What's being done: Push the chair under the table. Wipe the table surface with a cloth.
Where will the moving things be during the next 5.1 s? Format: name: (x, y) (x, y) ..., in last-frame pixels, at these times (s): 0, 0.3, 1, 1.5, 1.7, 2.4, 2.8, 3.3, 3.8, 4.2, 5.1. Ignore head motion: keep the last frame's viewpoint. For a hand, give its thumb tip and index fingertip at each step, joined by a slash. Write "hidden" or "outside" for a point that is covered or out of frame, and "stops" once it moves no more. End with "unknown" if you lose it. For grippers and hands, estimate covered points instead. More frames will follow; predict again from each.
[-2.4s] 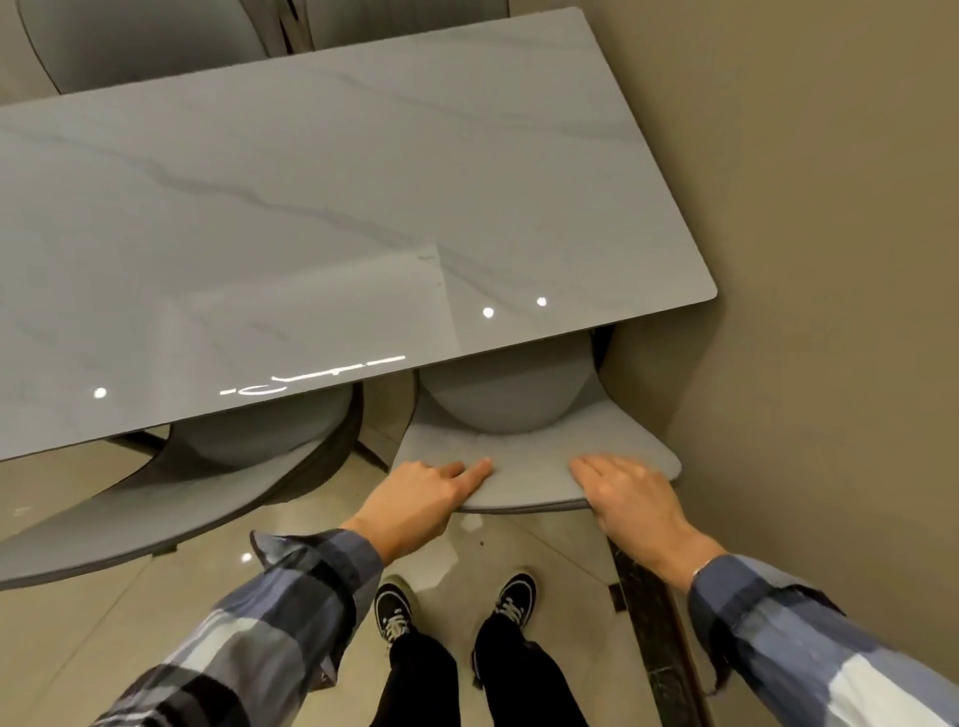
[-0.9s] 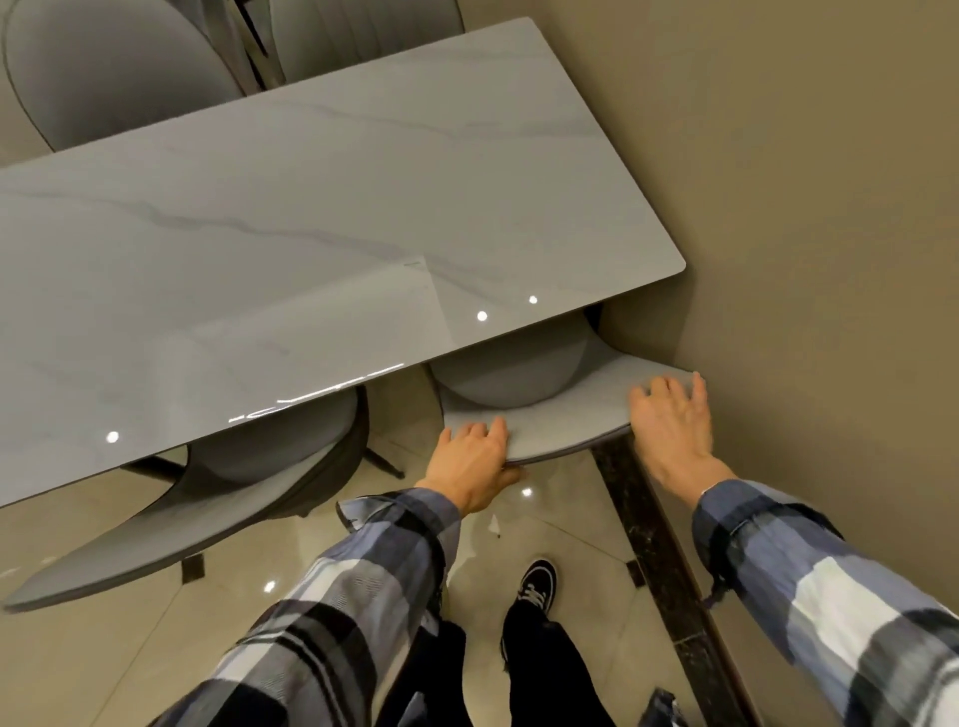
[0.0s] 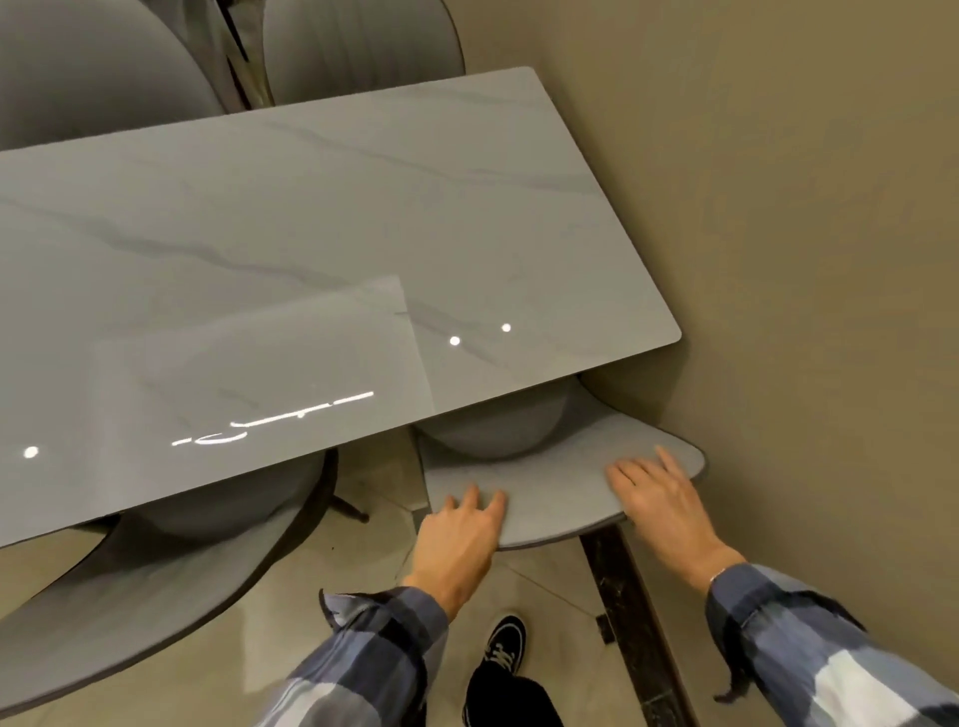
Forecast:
grey padded dining chair: (539, 462) (539, 457) (515, 457) stops
left hand: (475, 531)/(497, 485) (477, 519)/(491, 487) (483, 593)/(466, 572) outside outside outside unknown
right hand: (656, 524)/(623, 483) (643, 501)/(619, 479) (599, 613)/(604, 583) outside outside outside unknown

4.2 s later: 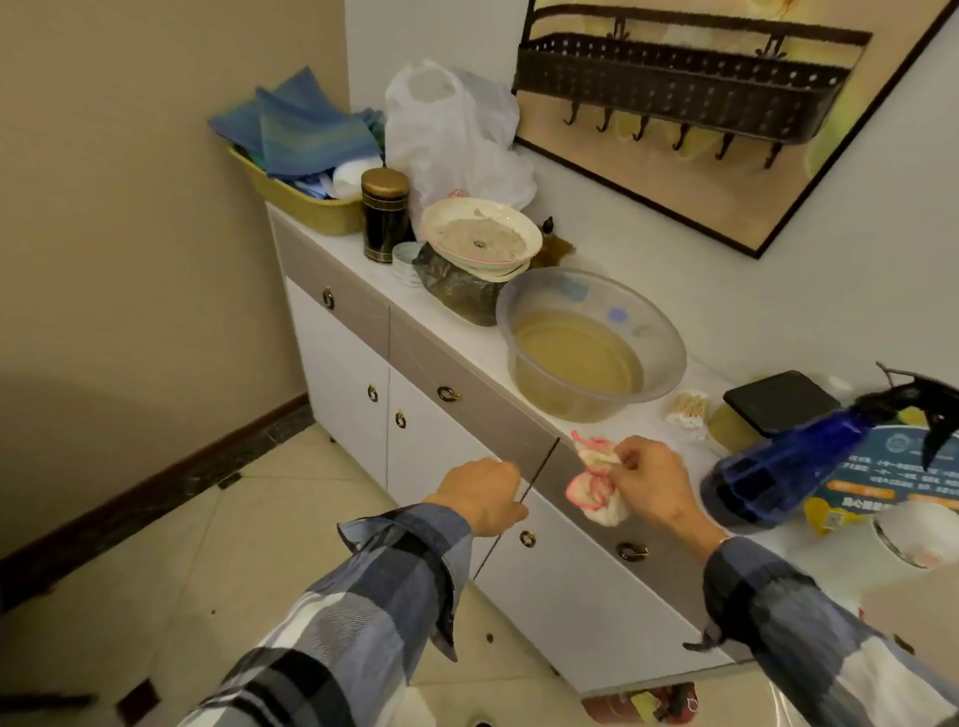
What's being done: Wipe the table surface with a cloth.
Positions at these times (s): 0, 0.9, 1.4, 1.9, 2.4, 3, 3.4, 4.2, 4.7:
cream cloth with pink trim: (598, 480) outside outside outside outside outside outside outside hidden
left hand: (523, 503)/(504, 483) outside outside outside outside outside unknown
right hand: (604, 472)/(611, 471) outside outside outside outside outside outside outside unknown

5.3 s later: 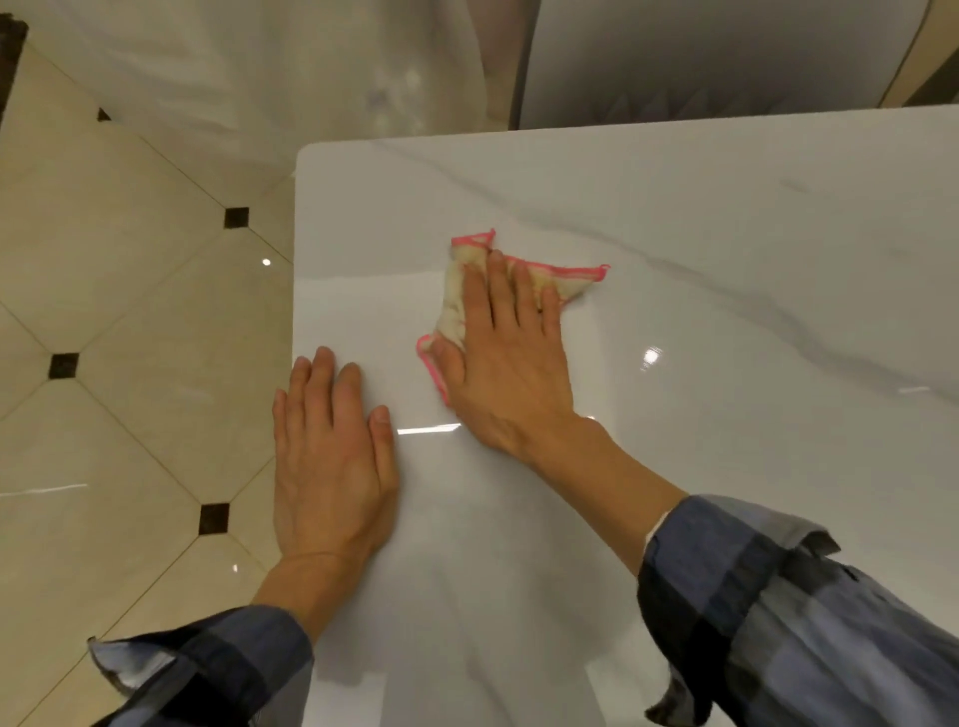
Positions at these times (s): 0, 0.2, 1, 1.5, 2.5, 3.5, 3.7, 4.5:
cream cloth with pink trim: (494, 303) (594, 360) (566, 312) outside outside (875, 428) outside (756, 183)
left hand: (370, 411)/(345, 374) (373, 408)/(344, 372) (381, 405)/(348, 368) (382, 401)/(347, 367) (840, 467)/(765, 401) (788, 456)/(698, 405) (791, 453)/(697, 403) (777, 461)/(705, 405)
right hand: (437, 338)/(480, 271) (535, 398)/(569, 323) (511, 345)/(553, 278) (911, 458)/outside outside (816, 469)/(836, 396) (923, 404)/(958, 354) (710, 220)/(717, 159)

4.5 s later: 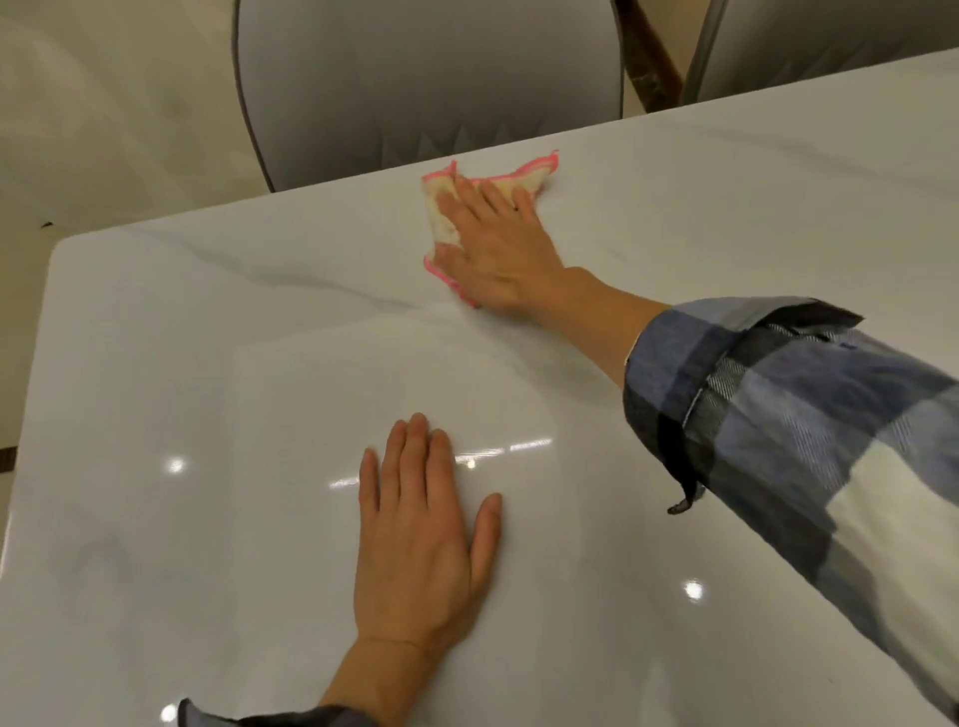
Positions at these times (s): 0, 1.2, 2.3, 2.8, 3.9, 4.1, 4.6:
cream cloth with pink trim: (479, 213) (829, 374) (607, 709) outside outside outside outside
left hand: (484, 490)/(433, 439) (480, 485)/(439, 440) outside outside outside outside outside
right hand: (436, 255)/(444, 196) (750, 376)/(811, 324) (505, 716)/(597, 629) outside outside outside outside

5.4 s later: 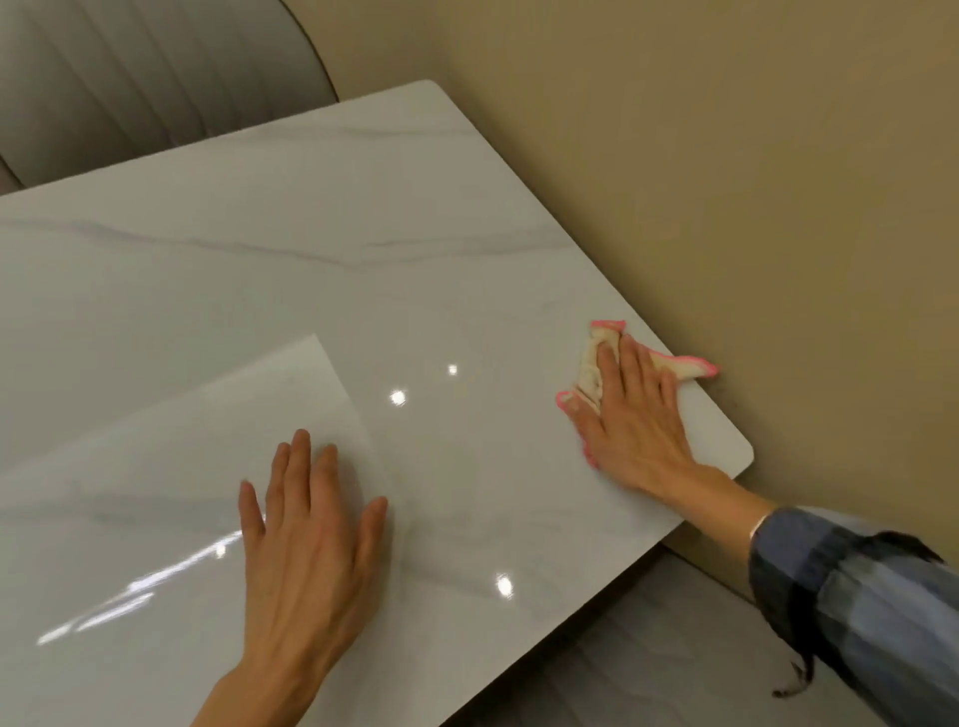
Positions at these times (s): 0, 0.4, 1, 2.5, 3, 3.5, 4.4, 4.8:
cream cloth with pink trim: (626, 378) (414, 342) (418, 329) (178, 211) (384, 147) outside (89, 294) outside
left hand: (371, 499)/(325, 457) (305, 473)/(241, 438) (288, 416)/(234, 384) outside outside outside outside outside
right hand: (571, 393)/(609, 344) (356, 389)/(388, 324) (370, 378)/(391, 315) (136, 235)/(162, 187) (344, 151)/(401, 132) outside (9, 327)/(62, 262) outside

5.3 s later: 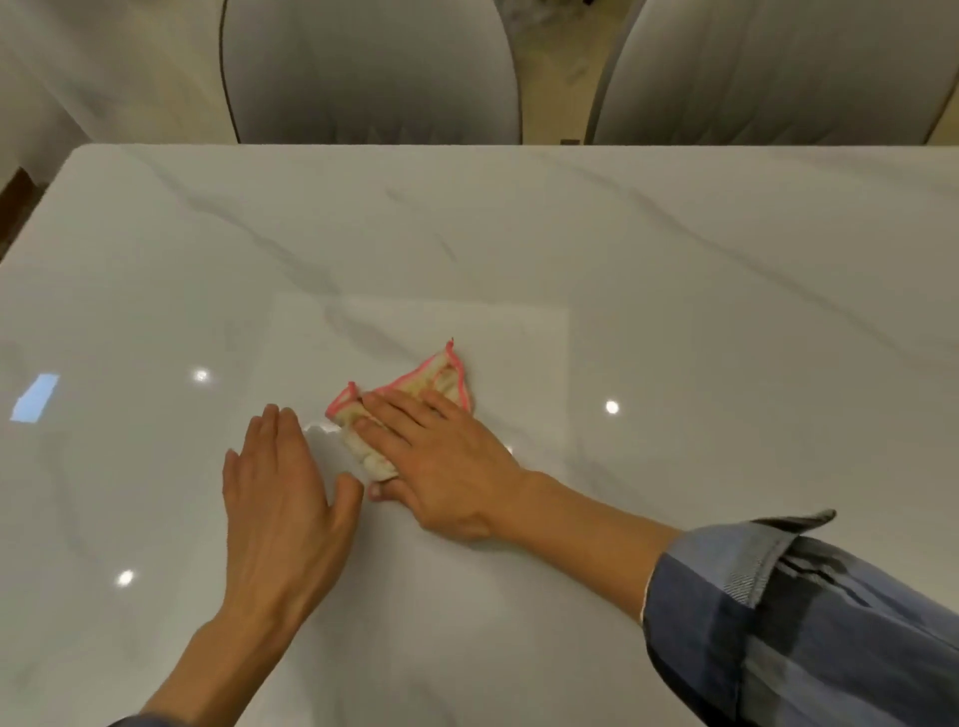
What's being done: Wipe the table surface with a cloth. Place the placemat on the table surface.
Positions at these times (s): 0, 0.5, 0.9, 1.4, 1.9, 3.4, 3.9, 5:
cream cloth with pink trim: (405, 411) (847, 407) (581, 459) outside outside outside hidden hidden
left hand: (341, 477)/(282, 419) (483, 518)/(426, 459) (492, 570)/(445, 523) (803, 685)/(727, 582) outside/(717, 632) outside unknown
right hand: (378, 484)/(366, 415) (771, 401)/(816, 362) (539, 527)/(545, 455) outside (881, 710)/(944, 645) outside unknown

